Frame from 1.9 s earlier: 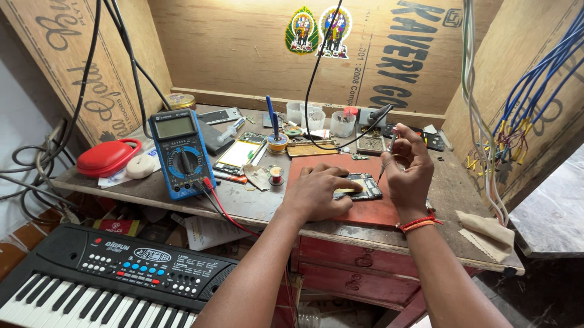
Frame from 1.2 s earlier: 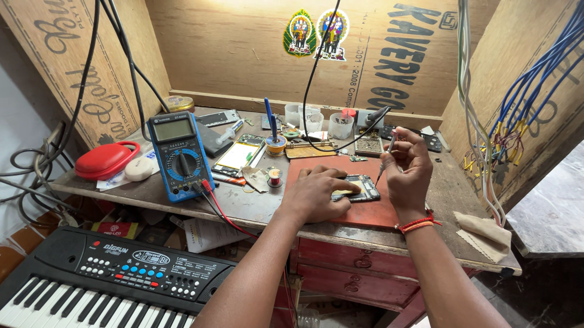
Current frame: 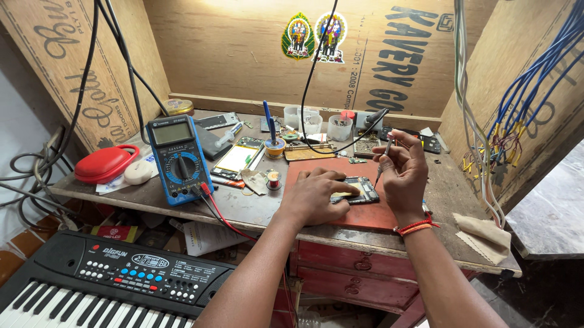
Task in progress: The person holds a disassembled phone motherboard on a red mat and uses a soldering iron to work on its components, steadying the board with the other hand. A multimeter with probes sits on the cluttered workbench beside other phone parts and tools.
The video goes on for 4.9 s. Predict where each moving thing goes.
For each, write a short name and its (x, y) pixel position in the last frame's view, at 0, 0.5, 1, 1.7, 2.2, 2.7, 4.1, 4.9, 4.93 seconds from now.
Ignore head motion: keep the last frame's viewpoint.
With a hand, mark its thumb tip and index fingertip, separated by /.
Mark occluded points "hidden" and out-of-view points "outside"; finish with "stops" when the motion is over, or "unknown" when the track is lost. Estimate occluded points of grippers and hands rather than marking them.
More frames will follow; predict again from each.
right hand: (380, 156)/(393, 135) (372, 156)/(395, 137) (383, 155)/(394, 136) (390, 151)/(406, 135) (378, 153)/(397, 135) (388, 152)/(399, 133) (389, 153)/(397, 132) stops

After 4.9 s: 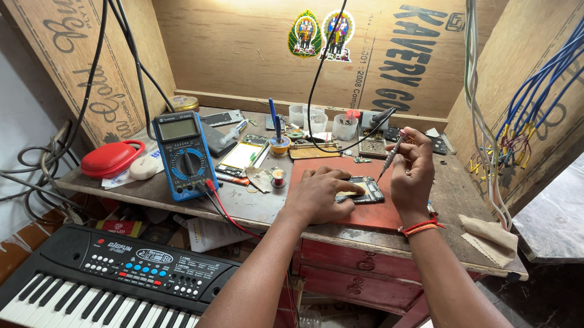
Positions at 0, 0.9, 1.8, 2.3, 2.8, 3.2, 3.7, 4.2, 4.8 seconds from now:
right hand: (398, 153)/(404, 131) (393, 153)/(402, 130) (387, 155)/(401, 132) (383, 154)/(400, 133) (381, 155)/(400, 132) (388, 153)/(398, 131) (384, 156)/(400, 133) (396, 153)/(411, 136) (390, 155)/(404, 139)

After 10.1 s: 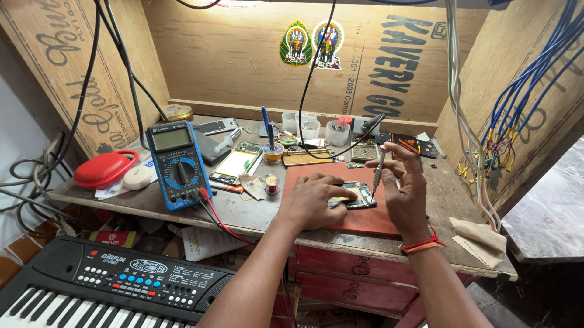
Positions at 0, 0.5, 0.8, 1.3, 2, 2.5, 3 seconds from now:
left hand: (341, 209)/(354, 198) (341, 209)/(355, 198) (342, 210)/(354, 198) (342, 209)/(355, 198) (342, 209)/(354, 199) (340, 211)/(353, 195) (340, 210)/(339, 180)

